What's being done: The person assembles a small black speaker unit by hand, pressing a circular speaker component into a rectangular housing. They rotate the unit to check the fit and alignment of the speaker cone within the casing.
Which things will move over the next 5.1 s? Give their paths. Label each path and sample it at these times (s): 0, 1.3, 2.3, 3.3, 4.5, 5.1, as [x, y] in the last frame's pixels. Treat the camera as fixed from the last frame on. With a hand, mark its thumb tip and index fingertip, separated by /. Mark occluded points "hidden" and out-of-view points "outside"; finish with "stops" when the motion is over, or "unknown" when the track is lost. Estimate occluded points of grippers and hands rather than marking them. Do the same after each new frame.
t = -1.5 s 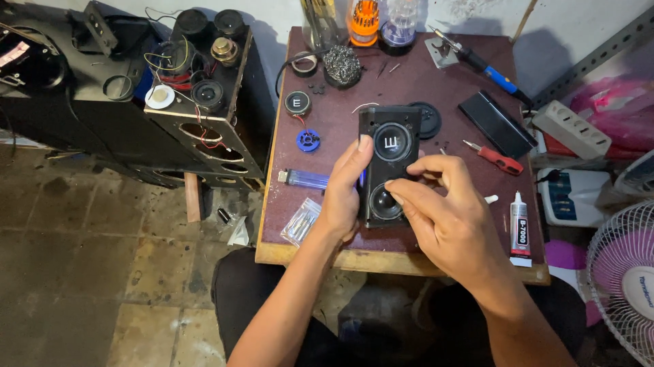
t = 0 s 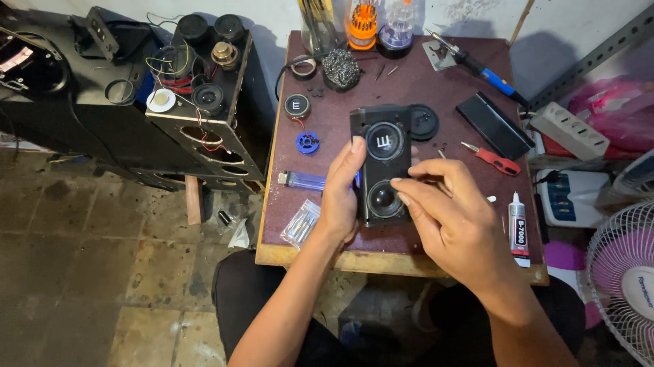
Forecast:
black rectangular speaker unit: [384, 166] [372, 159] [368, 159] [372, 162] [351, 157] [352, 159]
left hand: [362, 139]/[397, 142] [349, 145]/[378, 133] [340, 149]/[368, 129] [352, 157]/[370, 126] [309, 152]/[368, 123] [315, 156]/[361, 121]
right hand: [407, 194]/[397, 180] [404, 188]/[398, 175] [384, 204]/[393, 178] [389, 208]/[396, 179] [373, 218]/[390, 210] [370, 218]/[379, 207]

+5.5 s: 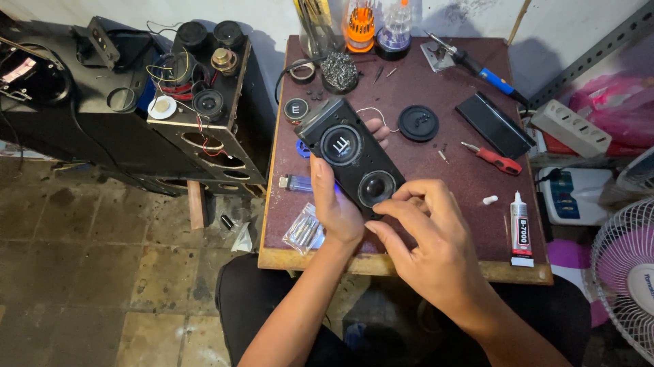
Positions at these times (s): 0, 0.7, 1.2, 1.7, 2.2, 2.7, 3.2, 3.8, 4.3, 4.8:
black rectangular speaker unit: [353, 160] [357, 161] [359, 160] [356, 160] [350, 160] [351, 159] [353, 160] [358, 160] [367, 159] [381, 157]
left hand: [322, 162]/[346, 122] [328, 164]/[348, 126] [333, 168]/[344, 126] [333, 169]/[339, 128] [315, 159]/[346, 126] [320, 163]/[340, 127] [319, 161]/[346, 123] [316, 157]/[373, 123] [325, 156]/[381, 121] [346, 161]/[371, 116]
right hand: [371, 220]/[378, 207] [376, 220]/[382, 209] [374, 220]/[379, 207] [373, 211]/[376, 202] [369, 210]/[389, 199] [370, 211]/[379, 203] [370, 212]/[380, 203] [373, 215]/[406, 156] [382, 210]/[413, 154] [396, 204]/[417, 142]

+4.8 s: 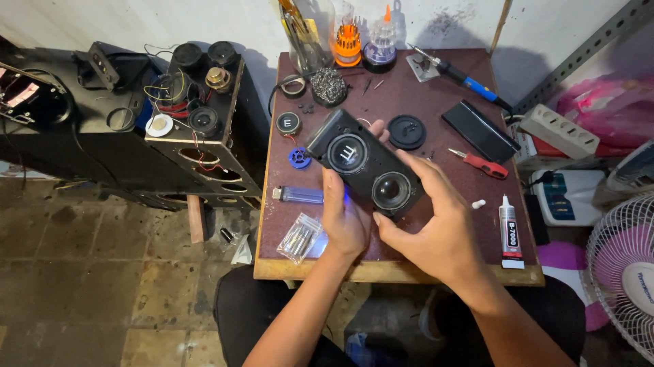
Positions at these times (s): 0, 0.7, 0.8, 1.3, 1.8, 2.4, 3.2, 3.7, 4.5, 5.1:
black rectangular speaker unit: [366, 166] [365, 168] [366, 169] [377, 170] [383, 168] [422, 200] [389, 211] [386, 212] [397, 207] [402, 206]
left hand: [332, 172]/[355, 127] [328, 173]/[372, 131] [329, 171]/[374, 133] [368, 175]/[333, 122] [374, 182]/[387, 144] [376, 227]/[378, 164] [367, 261]/[362, 192] [363, 261]/[360, 195] [397, 244]/[384, 170] [411, 244]/[401, 192]
right hand: [383, 211]/[398, 150] [375, 209]/[403, 154] [375, 209]/[402, 154] [390, 211]/[407, 152] [398, 209]/[412, 149] [455, 228]/[450, 185] [423, 222]/[401, 174] [418, 220]/[394, 169] [436, 206]/[422, 181] [433, 212]/[419, 185]

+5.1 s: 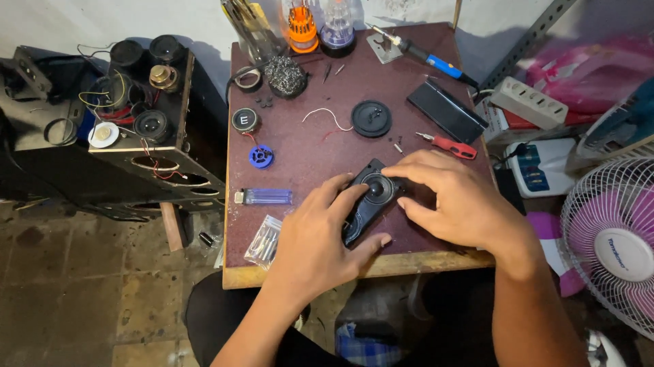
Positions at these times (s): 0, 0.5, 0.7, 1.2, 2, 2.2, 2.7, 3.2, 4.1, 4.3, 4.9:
left hand: [380, 240]/[366, 186] [383, 243]/[365, 184] [383, 243]/[364, 184] [377, 230]/[364, 188] [376, 231]/[372, 205] [376, 229]/[372, 205] [377, 231]/[373, 204] [375, 232]/[372, 204] [376, 233]/[373, 203] [377, 231]/[373, 202] [376, 234]/[370, 199]
right hand: [402, 203]/[385, 177] [402, 200]/[381, 178] [402, 197]/[379, 178] [385, 170]/[376, 166] [380, 169]/[377, 170] [379, 170]/[375, 171] [379, 170]/[375, 172] [380, 170]/[376, 171] [379, 172]/[376, 171] [381, 172]/[375, 172] [379, 172]/[369, 162]

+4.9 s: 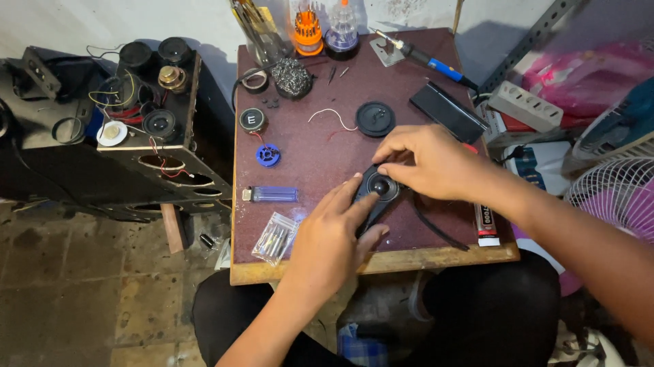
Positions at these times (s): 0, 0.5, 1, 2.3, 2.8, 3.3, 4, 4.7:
black rectangular speaker unit: [373, 199] [373, 202] [371, 203] [374, 197] [371, 197] [369, 196] [362, 198] [353, 197]
left hand: [383, 229]/[377, 194] [382, 234]/[365, 195] [381, 234]/[366, 197] [387, 223]/[364, 174] [381, 208]/[358, 172] [377, 205]/[357, 174] [369, 203]/[353, 171] [363, 201]/[353, 173]
right hand: [385, 169]/[376, 159] [385, 195]/[385, 174] [382, 193]/[385, 175] [531, 319]/[546, 334] unknown

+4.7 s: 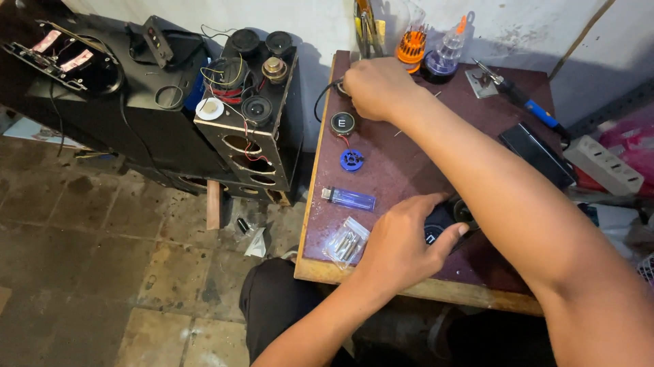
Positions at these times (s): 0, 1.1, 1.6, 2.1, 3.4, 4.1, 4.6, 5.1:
black rectangular speaker unit: [446, 221] [453, 225] [455, 225] [454, 226] [459, 226] [456, 225] [457, 227] [443, 235]
small roll of tape: [343, 88] [367, 83] [487, 211] [480, 213] [479, 211] [486, 178] [324, 65] [330, 68]
left hand: [461, 228]/[447, 197] [464, 243]/[449, 193] [471, 251]/[446, 190] [472, 252]/[447, 189] [473, 252]/[459, 195] [469, 252]/[454, 194] [464, 252]/[453, 195] [463, 252]/[447, 199]
right hand: [367, 91]/[366, 95] [366, 90]/[373, 94] [483, 232]/[475, 201] [476, 234]/[462, 197] [489, 226]/[464, 194] [488, 202]/[469, 166] [333, 77]/[330, 57] [338, 80]/[337, 87]

